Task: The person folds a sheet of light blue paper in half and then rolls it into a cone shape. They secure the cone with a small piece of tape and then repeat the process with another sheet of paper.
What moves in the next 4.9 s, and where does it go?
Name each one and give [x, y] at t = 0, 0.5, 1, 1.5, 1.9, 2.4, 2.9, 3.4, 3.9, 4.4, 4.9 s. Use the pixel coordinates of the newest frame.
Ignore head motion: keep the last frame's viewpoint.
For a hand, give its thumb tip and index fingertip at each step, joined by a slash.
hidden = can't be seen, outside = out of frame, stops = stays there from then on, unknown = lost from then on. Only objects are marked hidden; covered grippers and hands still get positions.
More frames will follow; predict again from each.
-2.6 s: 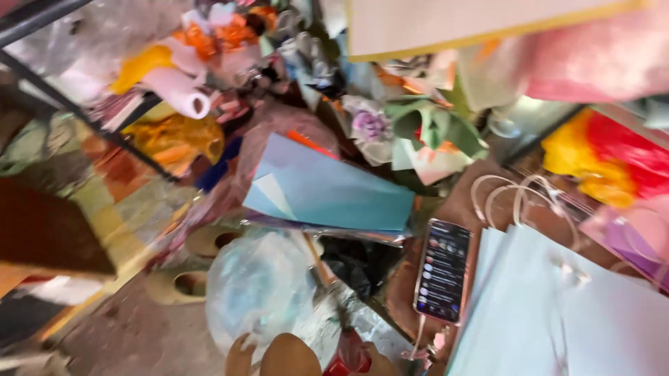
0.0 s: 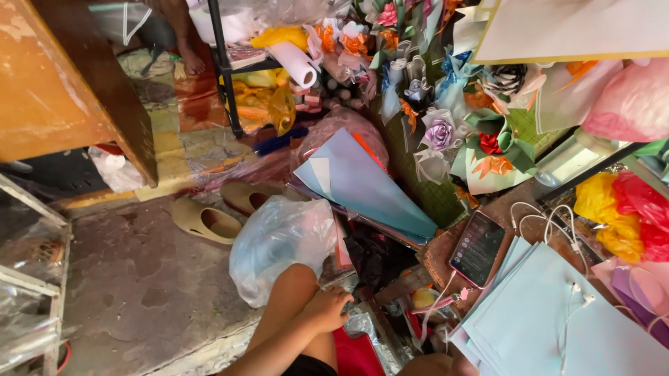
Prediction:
white wired earphones: [559, 245] [559, 245] [576, 287] [548, 224] [537, 222] [541, 286] [548, 270] [532, 237] [557, 239] stops
left hand: [347, 314]/[352, 301] [357, 320]/[359, 314] [357, 320]/[358, 314] [350, 311]/[345, 310] [349, 312]/[349, 305] [359, 322]/[362, 316] [360, 320]/[361, 313] [360, 321]/[362, 314] [440, 340]/[449, 332] [480, 374]/[493, 356] [480, 219]/[492, 211]
right hand: [472, 334]/[478, 319] outside [567, 324]/[575, 333] [550, 219]/[541, 218] [531, 227]/[533, 241] [542, 302]/[546, 300] [543, 288]/[548, 289] [519, 248]/[521, 238] outside/[556, 365] outside outside

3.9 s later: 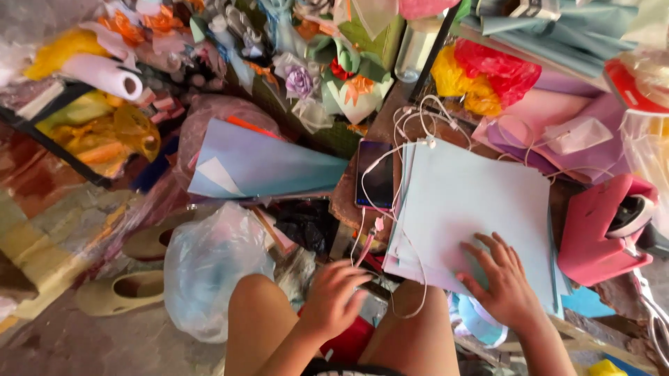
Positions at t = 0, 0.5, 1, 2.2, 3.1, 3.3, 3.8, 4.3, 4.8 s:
white wired earphones: [423, 134] [423, 134] [423, 134] [423, 134] [435, 141] [436, 135] [430, 128] stops
left hand: [364, 290]/[369, 277] [407, 298]/[410, 276] [354, 155]/[361, 140] [372, 212]/[358, 158] [450, 196]/[444, 176] [459, 187]/[450, 161] [452, 185]/[451, 176] [448, 215]/[421, 195] [443, 229]/[430, 208]
right hand: [461, 277]/[464, 245] [470, 300]/[478, 263] [467, 305]/[483, 263] [475, 298]/[480, 263] [476, 310]/[488, 276] [476, 313]/[490, 276] [521, 306]/[516, 296] [549, 337]/[541, 319] [535, 335]/[560, 324]

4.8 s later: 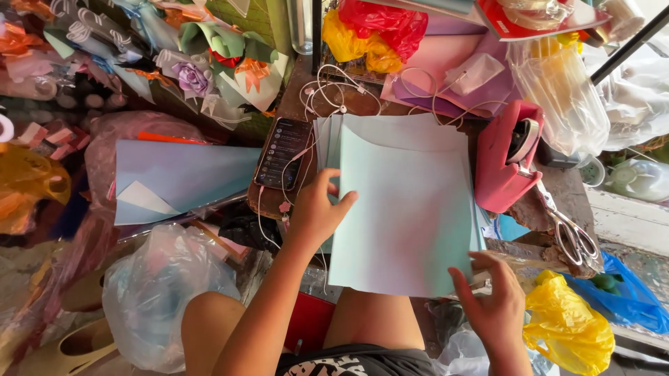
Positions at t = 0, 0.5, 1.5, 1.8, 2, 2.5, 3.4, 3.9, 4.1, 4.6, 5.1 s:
left hand: [354, 195]/[340, 178] [388, 217]/[393, 200] [381, 213]/[380, 183] [380, 219]/[376, 184] [381, 220]/[377, 183] [379, 219]/[382, 179] [383, 219]/[378, 169] [383, 219]/[381, 166] [388, 211]/[380, 171] [385, 175]/[385, 161] [384, 178]/[383, 161]
right hand: [454, 272]/[473, 255] [457, 228]/[468, 219] [396, 225]/[391, 188] [401, 215]/[400, 182] [396, 218]/[392, 183] [392, 211]/[388, 183] [389, 199]/[388, 163] [389, 198]/[392, 168] stops

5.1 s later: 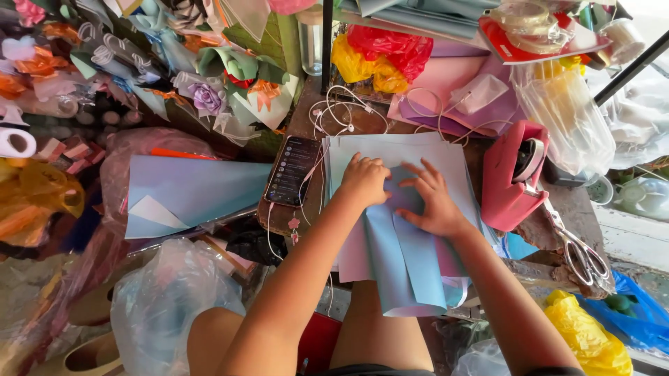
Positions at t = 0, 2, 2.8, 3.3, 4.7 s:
left hand: [390, 195]/[389, 179] [383, 187]/[386, 184] [393, 201]/[390, 178] [397, 197]/[394, 174] [408, 172]/[395, 141]
right hand: [397, 213]/[399, 185] [461, 140]/[470, 140] [405, 185]/[419, 154] [402, 176]/[411, 174] [427, 290]/[443, 270]

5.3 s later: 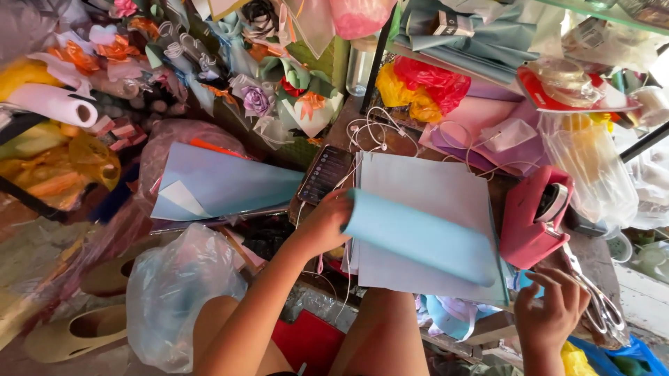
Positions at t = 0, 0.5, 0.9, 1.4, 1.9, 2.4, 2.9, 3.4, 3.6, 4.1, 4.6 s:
left hand: [359, 226]/[366, 225] [377, 265]/[366, 246] [371, 275]/[375, 240] [372, 278]/[357, 246] [367, 258]/[354, 247] [353, 225]/[356, 214] [350, 204]/[354, 193] [333, 211]/[346, 194] [340, 213]/[348, 196] [398, 246]/[396, 224] [390, 243]/[390, 231]
right hand: [540, 285]/[531, 275] [450, 271]/[471, 242] [432, 269]/[426, 206] [431, 253]/[427, 219] [425, 244]/[422, 228] [428, 246]/[424, 232] [429, 244]/[426, 233] [429, 247]/[427, 232] [429, 245]/[425, 232] [426, 244]/[425, 231] [426, 234]/[434, 210]

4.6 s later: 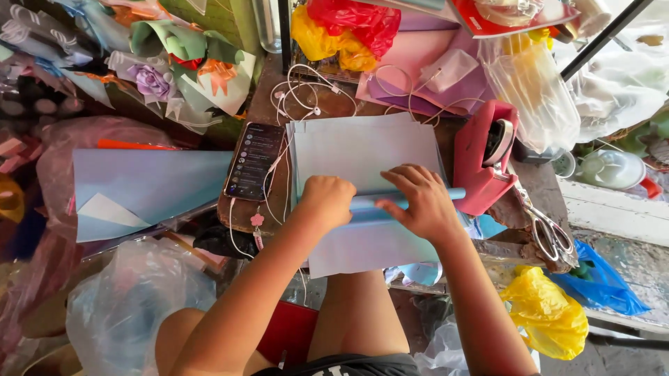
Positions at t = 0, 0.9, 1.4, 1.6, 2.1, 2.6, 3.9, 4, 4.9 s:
left hand: [345, 215]/[343, 202] [388, 245]/[376, 199] [358, 249]/[344, 208] [353, 243]/[339, 209] [340, 236]/[334, 213] [326, 230]/[319, 214] [331, 224]/[324, 207] stops
right hand: [376, 203]/[382, 174] [382, 204]/[387, 183] [380, 206]/[386, 183] [379, 206]/[387, 183] [341, 215]/[341, 208] [344, 231]/[343, 214] [341, 222]/[347, 207] [340, 217]/[347, 206] [348, 212]/[350, 202]

